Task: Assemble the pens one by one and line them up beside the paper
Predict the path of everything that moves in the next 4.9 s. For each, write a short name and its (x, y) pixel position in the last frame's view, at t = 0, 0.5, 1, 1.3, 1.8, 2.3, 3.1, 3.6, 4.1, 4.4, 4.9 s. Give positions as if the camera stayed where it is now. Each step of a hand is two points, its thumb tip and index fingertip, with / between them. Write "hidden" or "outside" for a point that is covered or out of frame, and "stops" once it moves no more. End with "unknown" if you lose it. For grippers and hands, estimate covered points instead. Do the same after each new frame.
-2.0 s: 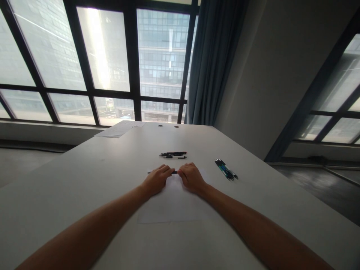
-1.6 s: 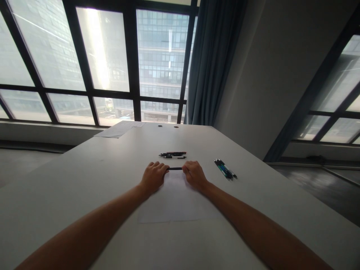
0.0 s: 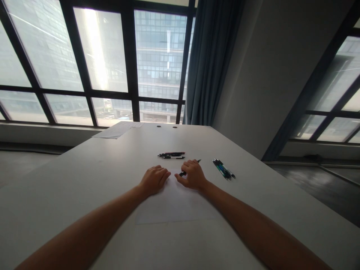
black pen: (190, 168) (189, 169) (191, 160) (194, 165) (195, 165) (196, 164) (176, 170) (182, 166) (228, 156) (229, 167) (230, 170)
left hand: (170, 173)/(167, 178) (168, 173)/(166, 179) (168, 173)/(167, 179) (168, 174)/(167, 179) (169, 174)/(166, 179) (168, 174)/(166, 179) (175, 186)/(179, 176) (172, 180)/(179, 176) (171, 177)/(173, 180) (171, 177)/(172, 180) (171, 178)/(171, 183)
right hand: (175, 174)/(184, 175) (174, 176)/(183, 176) (187, 152)/(185, 160) (181, 163)/(183, 166) (186, 170)/(188, 171) (185, 166)/(187, 169) (179, 164)/(177, 158) (182, 158)/(182, 153) (226, 159)/(225, 155) (225, 164)/(228, 164) (188, 158)/(186, 156)

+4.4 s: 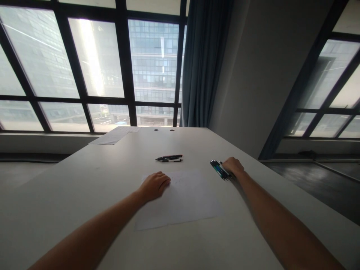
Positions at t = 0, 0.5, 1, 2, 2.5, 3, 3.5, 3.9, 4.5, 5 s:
black and white pen: (172, 160) (172, 160) (174, 162) (174, 169) (173, 168) (173, 168) (174, 168) (177, 167) (171, 171) (170, 170)
left hand: (169, 181)/(171, 184) (170, 181)/(170, 186) (170, 180)/(172, 180) (167, 176)/(168, 172) (165, 175)/(167, 172) (166, 175)/(167, 172) (166, 175)/(167, 173) (166, 176)/(167, 173) (165, 173)/(168, 170) (166, 176)/(168, 172)
right hand: (223, 165)/(225, 165) (186, 161)/(184, 159) (184, 162)/(183, 163) (186, 155)/(176, 163) (185, 159)/(177, 165) (183, 156)/(176, 163) (186, 156)/(176, 164) (175, 166)/(171, 167) (172, 174)/(167, 167) (173, 173)/(168, 167)

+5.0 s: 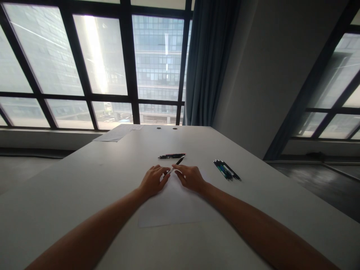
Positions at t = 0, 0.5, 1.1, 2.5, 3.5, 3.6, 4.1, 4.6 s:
black and white pen: (173, 168) (170, 167) (165, 174) (163, 174) stops
small pen tip cone: hidden hidden hidden (179, 171) (191, 163) (192, 164) stops
left hand: (169, 175)/(170, 171) (163, 169)/(165, 167) (169, 175)/(170, 173) (166, 175)/(169, 173) stops
right hand: (176, 172)/(171, 165) (181, 165)/(180, 164) (177, 168)/(178, 177) (175, 175)/(175, 170) (192, 165)/(189, 164) (195, 166)/(191, 165) (195, 166)/(191, 162) (176, 173)/(175, 173)

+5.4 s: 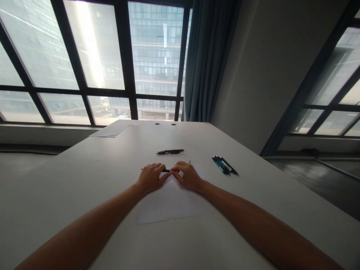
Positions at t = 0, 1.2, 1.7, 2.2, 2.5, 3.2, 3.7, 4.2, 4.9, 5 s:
thin ink refill: hidden hidden (172, 172) (172, 171) (171, 171) (174, 182) (175, 185) (177, 179) (176, 175) (176, 176)
right hand: (172, 172)/(171, 173) (173, 174)/(174, 175) (178, 173)/(177, 173) (177, 172)/(178, 173) (176, 173)/(176, 174) (173, 171)/(171, 172) (173, 172)/(172, 172) (188, 164)/(188, 164) (187, 164)/(185, 164) (188, 164)/(184, 163)

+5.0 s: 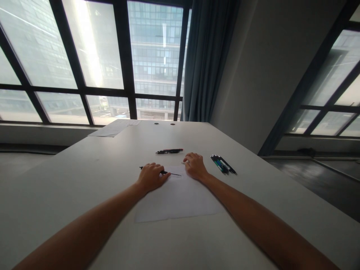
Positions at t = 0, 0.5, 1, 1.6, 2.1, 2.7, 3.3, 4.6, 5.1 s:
thin ink refill: (175, 175) (174, 173) (171, 167) (173, 166) (176, 164) (176, 165) (176, 165) (177, 160) (168, 159)
left hand: (170, 173)/(163, 175) (169, 172)/(162, 175) (168, 168)/(160, 171) (167, 167)/(160, 171) (159, 164)/(161, 161) (155, 172)/(166, 166) (160, 169)/(166, 165) (159, 163)/(162, 162) (159, 164)/(165, 160)
right hand: (188, 163)/(184, 162) (190, 161)/(184, 159) (175, 168)/(173, 169) (180, 165)/(179, 166) (182, 165)/(182, 167) (183, 165)/(182, 166) (188, 158)/(186, 156) (185, 160)/(183, 162) (184, 163)/(181, 160)

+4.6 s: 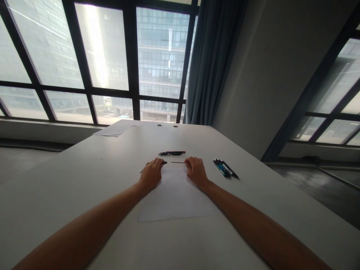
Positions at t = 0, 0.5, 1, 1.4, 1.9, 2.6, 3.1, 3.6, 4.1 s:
black and white pen: (154, 167) (157, 167) (158, 168) (158, 168) (161, 170) (160, 169) (160, 170) stops
thin ink refill: (179, 162) (171, 161) (174, 165) (174, 166) hidden hidden hidden hidden hidden
left hand: (161, 164)/(164, 163) (162, 166)/(167, 162) (162, 169)/(169, 165) (163, 169)/(170, 165) (167, 171)/(174, 167) (165, 168)/(171, 162) (165, 170)/(172, 165) stops
right hand: (187, 163)/(185, 164) (186, 165)/(184, 162) (183, 164)/(181, 166) (181, 164)/(180, 167) (177, 168)/(177, 169) (192, 162)/(190, 159) (182, 163)/(181, 163) (179, 166)/(178, 166) (178, 167)/(177, 168)

